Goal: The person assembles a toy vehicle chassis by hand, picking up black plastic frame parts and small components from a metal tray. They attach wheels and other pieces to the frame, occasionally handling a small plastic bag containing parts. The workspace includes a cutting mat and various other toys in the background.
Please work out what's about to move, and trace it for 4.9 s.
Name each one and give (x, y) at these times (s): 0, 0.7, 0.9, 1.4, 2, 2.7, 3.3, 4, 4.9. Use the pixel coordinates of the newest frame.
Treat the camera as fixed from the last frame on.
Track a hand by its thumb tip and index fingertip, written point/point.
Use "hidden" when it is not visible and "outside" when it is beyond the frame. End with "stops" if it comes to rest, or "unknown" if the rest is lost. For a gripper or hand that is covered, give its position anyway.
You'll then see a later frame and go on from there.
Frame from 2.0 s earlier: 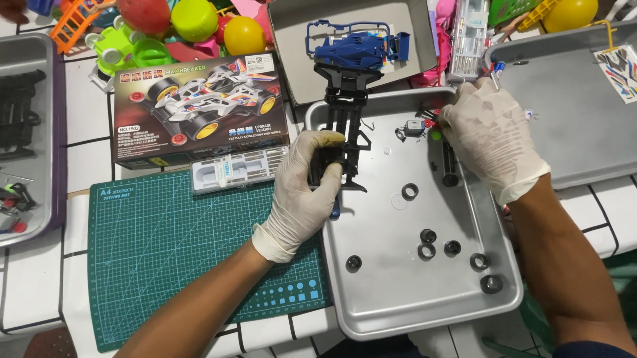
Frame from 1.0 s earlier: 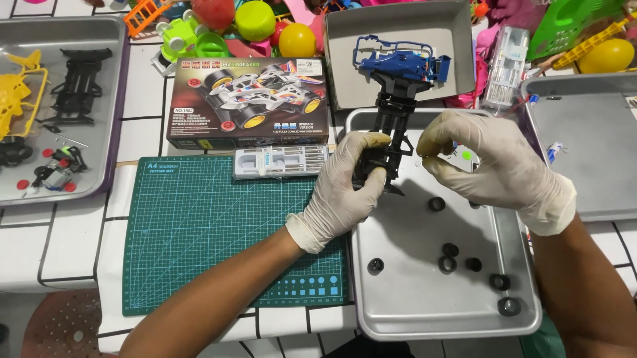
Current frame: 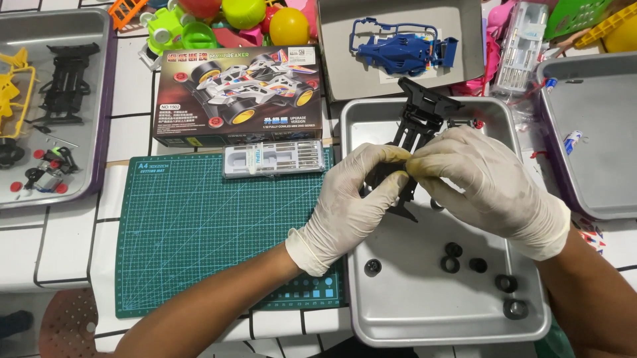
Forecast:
black plastic toy car chassis: (412, 147) (407, 142) (407, 143) (409, 144) (411, 149) (415, 146) (413, 139) (411, 140) (401, 136)
left hand: (402, 176)/(409, 161) (398, 174)/(401, 160) (398, 175)/(401, 163) (401, 178)/(403, 164) (401, 179)/(403, 173) (399, 184)/(408, 161) (400, 191)/(403, 145) (403, 184)/(404, 171) (396, 174)/(400, 166)
right hand: (418, 169)/(416, 164) (413, 170)/(415, 152) (406, 170)/(412, 153) (413, 157)/(416, 150) (413, 160)/(418, 153) (429, 144)/(433, 141) (422, 151)/(429, 145) (409, 162)/(414, 154) (403, 171)/(408, 152)

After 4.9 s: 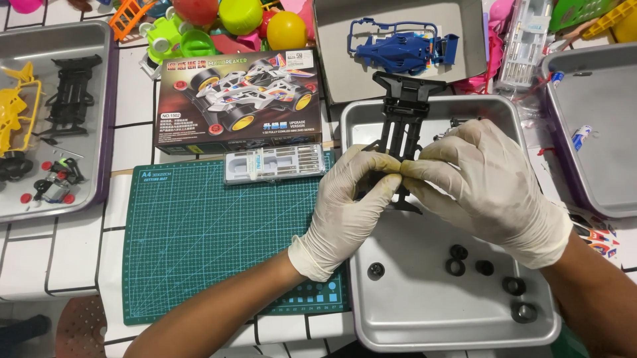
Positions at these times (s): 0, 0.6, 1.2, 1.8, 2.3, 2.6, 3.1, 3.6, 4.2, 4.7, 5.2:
left hand: (395, 178)/(399, 170) (399, 191)/(394, 145) (406, 195)/(393, 131) (405, 196)/(385, 129) (404, 195)/(384, 131) (405, 197)/(388, 134) (404, 198)/(391, 134) (406, 196)/(390, 132) (401, 190)/(384, 123) stops
right hand: (403, 175)/(407, 156) (410, 166)/(414, 152) (409, 163)/(407, 158) (408, 159)/(407, 156) (407, 161)/(408, 152) (407, 166)/(410, 154) (407, 169)/(411, 158) (413, 161)/(421, 134) (427, 149)/(420, 139) (427, 152)/(405, 154) (442, 155)/(402, 151)

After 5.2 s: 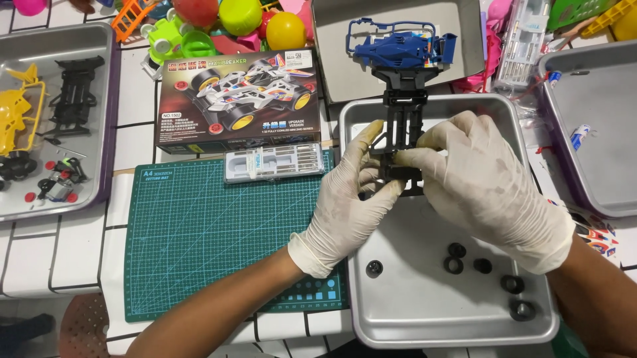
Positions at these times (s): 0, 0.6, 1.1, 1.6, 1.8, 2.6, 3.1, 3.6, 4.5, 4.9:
black plastic toy car chassis: (402, 131) (401, 130) (399, 131) (399, 130) (401, 130) (394, 117) (400, 124) (395, 124) (365, 110) (370, 110)
left hand: (400, 185)/(382, 122) (398, 184)/(379, 123) (398, 184)/(379, 126) (398, 184)/(378, 126) (397, 185)/(380, 126) (389, 171)/(370, 115) (384, 172)/(379, 116) (378, 160)/(375, 119) (356, 143)/(349, 110) (368, 148)/(351, 105)
right hand: (439, 153)/(400, 149) (436, 151)/(401, 150) (434, 157)/(394, 152) (434, 147)/(409, 142) (438, 147)/(398, 149) (436, 135)/(429, 106) (421, 139)/(418, 127) (419, 142)/(415, 124) (459, 136)/(455, 121) (443, 133)/(439, 111)

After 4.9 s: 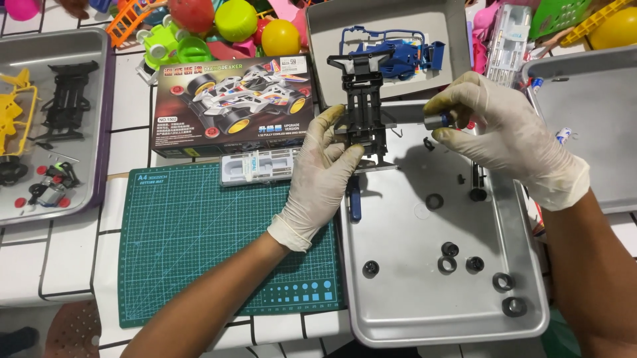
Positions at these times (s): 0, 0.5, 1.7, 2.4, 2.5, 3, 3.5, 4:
black plastic toy car chassis: (363, 112) (368, 115) (394, 147) (389, 172) stops
small silver motor with blue end cap: (438, 120) (426, 127) (454, 103) (457, 129) (456, 128) (410, 183) (392, 172) (390, 171)
left hand: (361, 149)/(345, 108) (365, 149)/(347, 99) (396, 189)/(394, 158) (392, 207)/(391, 177) (392, 206)/(387, 176) (417, 212)/(410, 160) (391, 187)/(393, 160) (384, 186)/(390, 159)
right hand: (433, 135)/(429, 113) (419, 138)/(421, 112) (449, 115)/(443, 96) (457, 139)/(451, 124) (456, 140)/(451, 123) (405, 198)/(408, 169) (437, 175)/(427, 136) (487, 208)/(493, 186)

